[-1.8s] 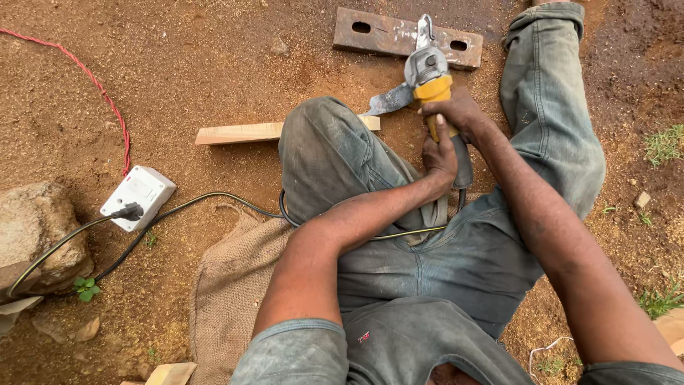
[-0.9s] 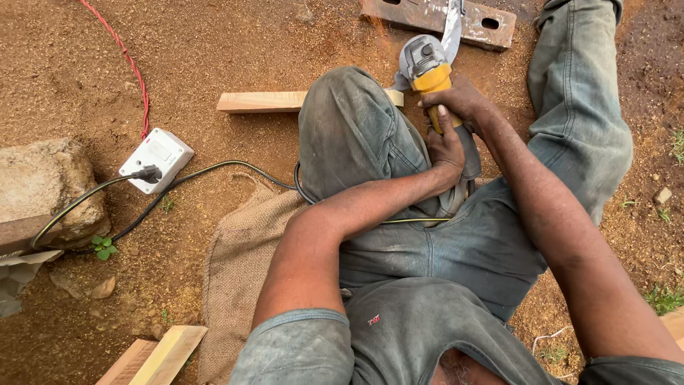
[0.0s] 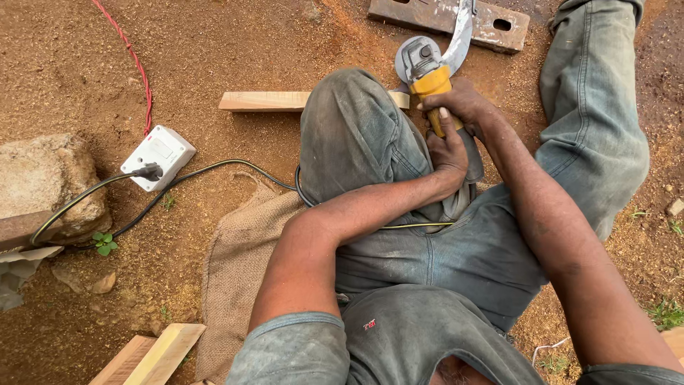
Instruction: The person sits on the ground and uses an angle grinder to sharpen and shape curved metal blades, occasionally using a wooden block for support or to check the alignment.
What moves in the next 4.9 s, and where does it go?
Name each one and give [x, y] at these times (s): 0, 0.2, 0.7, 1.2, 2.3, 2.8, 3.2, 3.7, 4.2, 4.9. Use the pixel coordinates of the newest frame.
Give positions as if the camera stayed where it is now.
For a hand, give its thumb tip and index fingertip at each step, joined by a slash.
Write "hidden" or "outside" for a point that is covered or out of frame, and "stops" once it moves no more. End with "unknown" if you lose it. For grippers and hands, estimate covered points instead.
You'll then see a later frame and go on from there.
yellow angle grinder: [438, 102] [455, 94] [465, 98] [475, 72] [431, 39] [421, 49] [435, 48] [497, 72] [593, 65] [591, 52]
curved blade on pale wooden base: [296, 102] [296, 102] [296, 102] [296, 102] [296, 102] [296, 102] [296, 102] [296, 102] [310, 57] outside
left hand: [446, 110]/[444, 133] [460, 103]/[454, 129] [469, 105]/[461, 129] [480, 80]/[472, 112] [427, 45]/[442, 52] [428, 53]/[430, 59] [437, 65]/[439, 69] [452, 116]/[444, 115] [308, 56]/[312, 37] outside
right hand: [424, 108]/[425, 98] [442, 91]/[442, 83] [447, 94]/[450, 82] [461, 67]/[459, 60] [411, 42]/[414, 42] [404, 53]/[403, 51] [411, 55]/[412, 58] [499, 62]/[483, 56] [610, 56]/[586, 45] [605, 32]/[575, 26]

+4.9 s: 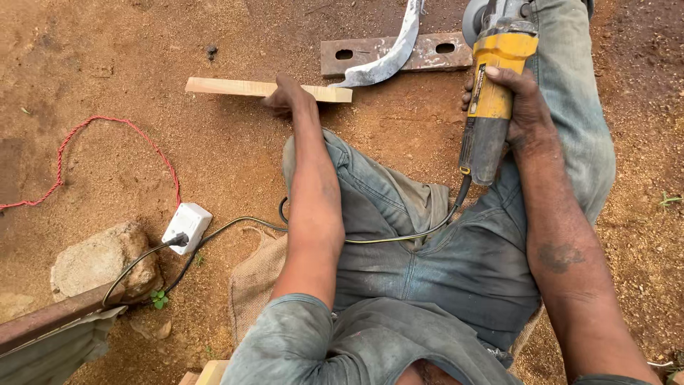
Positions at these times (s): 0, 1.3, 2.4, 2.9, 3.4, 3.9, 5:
yellow angle grinder: [495, 86] [419, 71] [373, 103] [397, 96] [387, 103] [416, 79] [463, 72]
curved blade on pale wooden base: [269, 90] [299, 77] [305, 78] [290, 74] [290, 76] [275, 64] [234, 42]
left hand: [284, 79]/[266, 93] [256, 41]/[220, 37] [258, 40]/[223, 38] [256, 38]/[223, 40] [255, 38]/[225, 40] [261, 45]/[228, 43] [213, 25]/[231, 6]
right hand: [493, 70]/[476, 66] [402, 62]/[407, 61] [360, 93]/[358, 93] [379, 90]/[387, 88] [371, 97]/[375, 100] [397, 74]/[404, 73] [451, 61]/[449, 60]

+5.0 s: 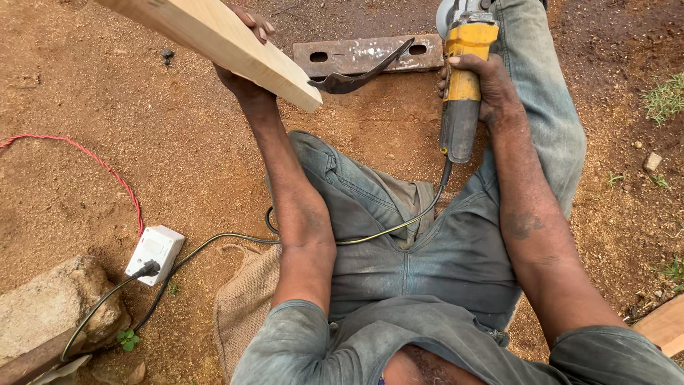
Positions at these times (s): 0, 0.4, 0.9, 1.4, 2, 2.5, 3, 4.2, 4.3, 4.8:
yellow angle grinder: [466, 73] [463, 79] [450, 79] [430, 83] [421, 90] [424, 88] [427, 85] [431, 83] [427, 88] [443, 74]
curved blade on pale wooden base: [219, 41] [332, 204] [371, 213] [372, 218] [375, 213] [377, 212] [379, 212] [377, 216] stops
left hand: [213, 34]/[227, 10] [310, 132]/[331, 163] [365, 152]/[367, 181] [407, 185]/[385, 195] [410, 184]/[396, 192] [408, 181]/[387, 196] [410, 182]/[390, 196] [407, 184]/[390, 195] [405, 185]/[393, 196] [402, 182]/[387, 195]
right hand: [456, 63]/[450, 59] [451, 67]/[447, 64] [441, 71]/[435, 72] [417, 78]/[415, 74] [405, 88]/[405, 82] [409, 81]/[408, 79] [413, 76]/[414, 72] [416, 74]/[417, 70] [416, 76]/[417, 73] [435, 62]/[432, 63]

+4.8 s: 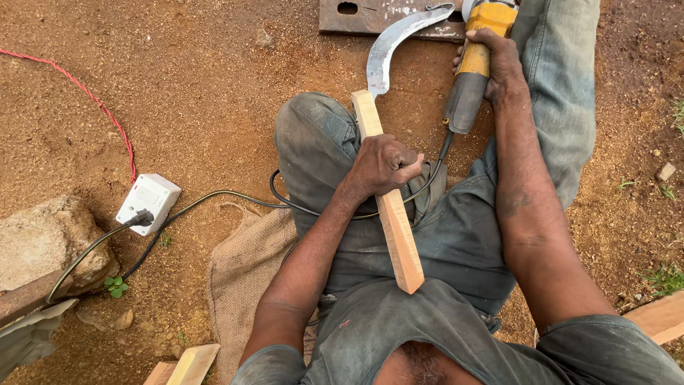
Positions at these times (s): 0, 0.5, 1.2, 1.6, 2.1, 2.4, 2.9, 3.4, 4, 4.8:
yellow angle grinder: [478, 51] [453, 70] [434, 83] [434, 105] [502, 64] [501, 69] [483, 58] [460, 52] [459, 48] [446, 65]
curved blade on pale wooden base: [387, 192] [387, 192] [389, 188] [390, 190] [406, 192] [255, 33] [236, 50] [253, 42] [241, 33] [257, 37]
left hand: [422, 161]/[403, 172] [419, 159]/[395, 173] [421, 157]/[402, 170] [421, 156]/[398, 167] [424, 172]/[406, 172] [248, 12]/[283, 19] [206, 48]/[247, 42] [204, 33]/[235, 19] [205, 33]/[231, 15] [206, 30]/[221, 8]
right hand: [472, 37]/[467, 37] [440, 58]/[440, 51] [421, 77]/[417, 70] [418, 98]/[410, 87] [503, 48]/[483, 43] [503, 51]/[488, 44] [470, 44]/[469, 35] [443, 46]/[441, 41] [444, 37]/[446, 34] [429, 60]/[434, 46]

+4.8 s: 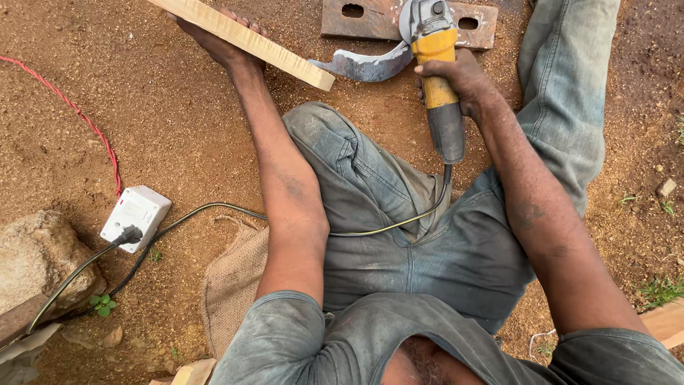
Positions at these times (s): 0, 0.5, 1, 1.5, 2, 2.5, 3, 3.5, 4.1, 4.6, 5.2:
yellow angle grinder: [438, 77] [438, 81] [420, 96] [403, 104] [446, 79] [484, 52] [522, 69] [318, 79] [477, 62] [394, 120] [368, 140]
curved blade on pale wooden base: [237, 35] [246, 43] [245, 40] [242, 29] [207, 26] [206, 37] outside [256, 292] hidden hidden hidden
curved blade on narrow reddish wooden base: [665, 323] [665, 323] [665, 323] [665, 323] [665, 323] [665, 323] [665, 323] [665, 323] [665, 323] [665, 323] [615, 284]
left hand: [180, 27]/[197, 2] [180, 30]/[226, 14] [180, 29]/[230, 14] [199, 27]/[225, 1] [179, 35]/[229, 26] [185, 39]/[171, 25] [200, 208]/[189, 197] outside outside [389, 166]/[384, 144] [378, 204]/[377, 174]
right hand: [422, 72]/[426, 56] [418, 77]/[419, 71] [404, 91]/[403, 85] [388, 99]/[383, 87] [430, 74]/[428, 65] [479, 28]/[469, 29] [485, 31]/[469, 37] [350, 68]/[345, 68] [507, 57]/[491, 48] [403, 147]/[383, 120] [562, 238]/[572, 244]

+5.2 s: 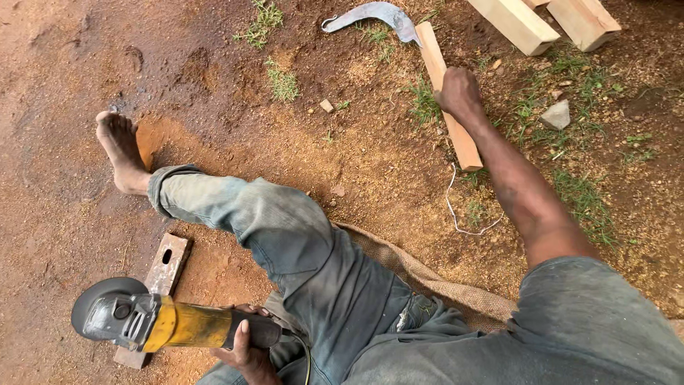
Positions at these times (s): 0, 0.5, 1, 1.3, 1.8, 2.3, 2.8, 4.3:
yellow angle grinder: [176, 324] outside [143, 375] [151, 365] [97, 342] outside outside [196, 175]
curved blade on narrow reddish wooden base: [448, 96] [359, 145] stops
curved blade on cream wooden base: [513, 21] [486, 37] [473, 79] [448, 138] stops
curved blade on reddish-brown wooden base: hidden [529, 45] [473, 32] [458, 59] [458, 59] hidden hidden hidden
curved blade on wide tan wooden base: [582, 19] [582, 19] [582, 19] outside outside [359, 137] [159, 301] [124, 279]
left hand: [246, 323]/[230, 308] [194, 378]/[183, 359] [155, 352]/[190, 352] [181, 355]/[197, 332] [192, 327]/[167, 297] outside/[172, 372] outside [126, 272]/[138, 261]
right hand: [440, 94]/[451, 83] [456, 44]/[485, 22] [474, 100]/[504, 74] outside [538, 1]/outside unknown

